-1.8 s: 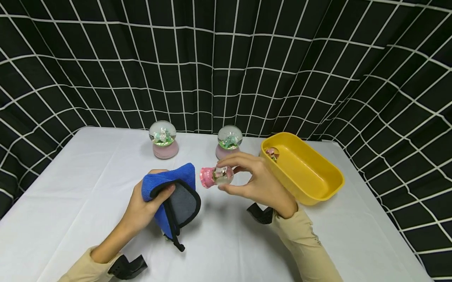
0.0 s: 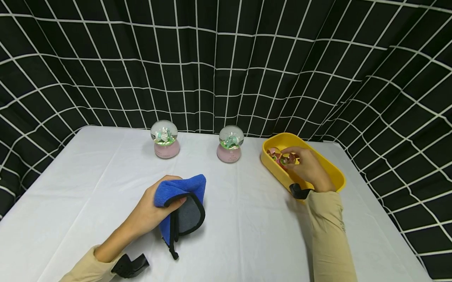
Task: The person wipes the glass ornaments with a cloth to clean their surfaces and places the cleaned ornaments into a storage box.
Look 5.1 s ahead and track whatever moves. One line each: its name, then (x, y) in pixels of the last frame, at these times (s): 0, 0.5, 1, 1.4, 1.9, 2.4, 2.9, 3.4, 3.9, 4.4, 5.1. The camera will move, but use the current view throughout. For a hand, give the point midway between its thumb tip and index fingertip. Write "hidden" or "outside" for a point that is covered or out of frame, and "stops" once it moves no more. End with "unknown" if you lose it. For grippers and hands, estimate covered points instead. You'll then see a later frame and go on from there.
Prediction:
blue and gray cleaning cloth: (181, 205) (181, 206) (182, 207) (183, 208) (184, 211) (185, 214) (185, 216) (185, 216) (185, 216) (185, 216) (180, 211)
large snow globe with pink base: (230, 145) (230, 145) (230, 145) (230, 145) (230, 145) (230, 145) (230, 144) (230, 149) (231, 157) (231, 165) (228, 176)
left hand: (189, 190) (190, 191) (190, 192) (192, 195) (194, 200) (194, 204) (195, 208) (195, 209) (195, 209) (193, 208) (190, 199)
right hand: (289, 160) (285, 162) (284, 157) (278, 148) (260, 150) (244, 153) (240, 140) (238, 141) (239, 150) (240, 158) (238, 171)

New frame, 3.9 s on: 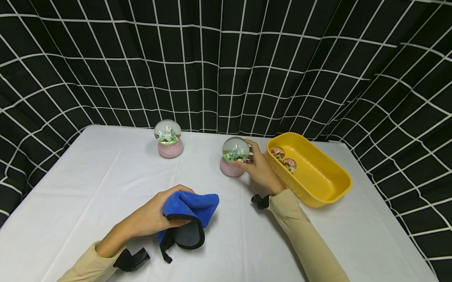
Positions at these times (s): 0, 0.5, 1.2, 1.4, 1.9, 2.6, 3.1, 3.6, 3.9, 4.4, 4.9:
blue and gray cleaning cloth: (189, 217) (188, 216) (183, 211) (183, 209) (172, 194) (168, 190) (180, 202) (181, 205) (183, 207) (181, 207) (184, 210)
large snow globe with pink base: (234, 157) (234, 166) (232, 176) (230, 180) (230, 180) (220, 187) (212, 197) (210, 200) (210, 201) (211, 204) (208, 204)
left hand: (199, 210) (197, 208) (193, 199) (192, 197) (177, 178) (171, 175) (187, 184) (194, 190) (199, 195) (197, 192) (202, 197)
right hand: (243, 150) (244, 158) (241, 172) (238, 176) (232, 182) (223, 192) (216, 203) (214, 205) (214, 207) (214, 209) (210, 209)

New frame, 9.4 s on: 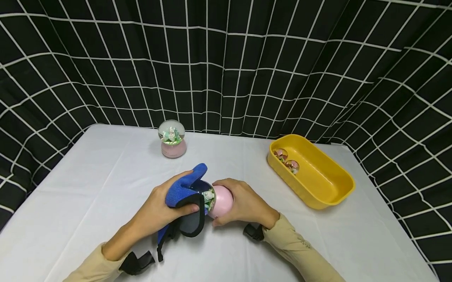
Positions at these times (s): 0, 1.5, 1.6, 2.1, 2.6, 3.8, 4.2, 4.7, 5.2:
blue and gray cleaning cloth: (184, 201) (181, 194) (182, 194) (183, 196) (179, 197) (181, 196) (182, 196) (185, 192) (181, 196)
large snow globe with pink base: (211, 199) (214, 189) (214, 189) (212, 192) (210, 195) (210, 193) (210, 194) (212, 191) (210, 196)
right hand: (216, 206) (220, 191) (219, 190) (217, 192) (215, 195) (217, 193) (217, 194) (218, 191) (215, 195)

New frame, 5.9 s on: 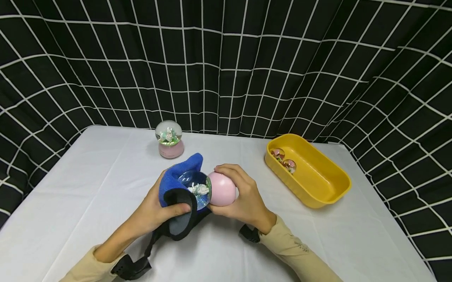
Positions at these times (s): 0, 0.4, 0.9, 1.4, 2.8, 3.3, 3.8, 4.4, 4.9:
blue and gray cleaning cloth: (178, 197) (178, 190) (176, 194) (175, 198) (181, 199) (180, 201) (181, 205) (179, 207) (173, 205)
large snow globe with pink base: (208, 190) (210, 186) (209, 191) (206, 193) (205, 195) (204, 197) (203, 200) (204, 199) (202, 203)
left hand: (193, 184) (190, 187) (192, 190) (194, 184) (198, 190) (198, 192) (198, 194) (196, 194) (190, 188)
right hand: (216, 189) (216, 188) (214, 191) (213, 191) (213, 195) (209, 201) (208, 205) stops

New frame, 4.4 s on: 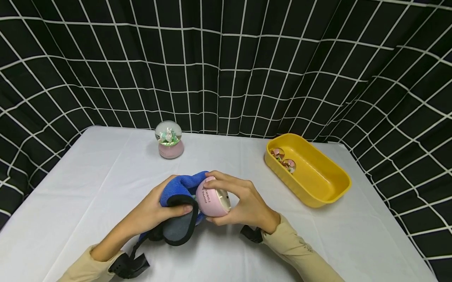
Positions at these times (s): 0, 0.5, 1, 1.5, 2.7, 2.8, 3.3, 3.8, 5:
blue and gray cleaning cloth: (179, 207) (173, 205) (176, 198) (173, 194) (179, 201) (179, 203) (175, 204) hidden (182, 200)
large snow globe with pink base: (204, 199) (201, 203) (205, 189) (205, 186) (206, 193) (205, 196) (203, 202) (200, 207) (208, 187)
left hand: (196, 194) (190, 188) (190, 187) (185, 191) (197, 197) (197, 196) (194, 192) unknown
right hand: (211, 204) (210, 207) (217, 189) (218, 181) (214, 191) (212, 194) (209, 206) (210, 210) (215, 182)

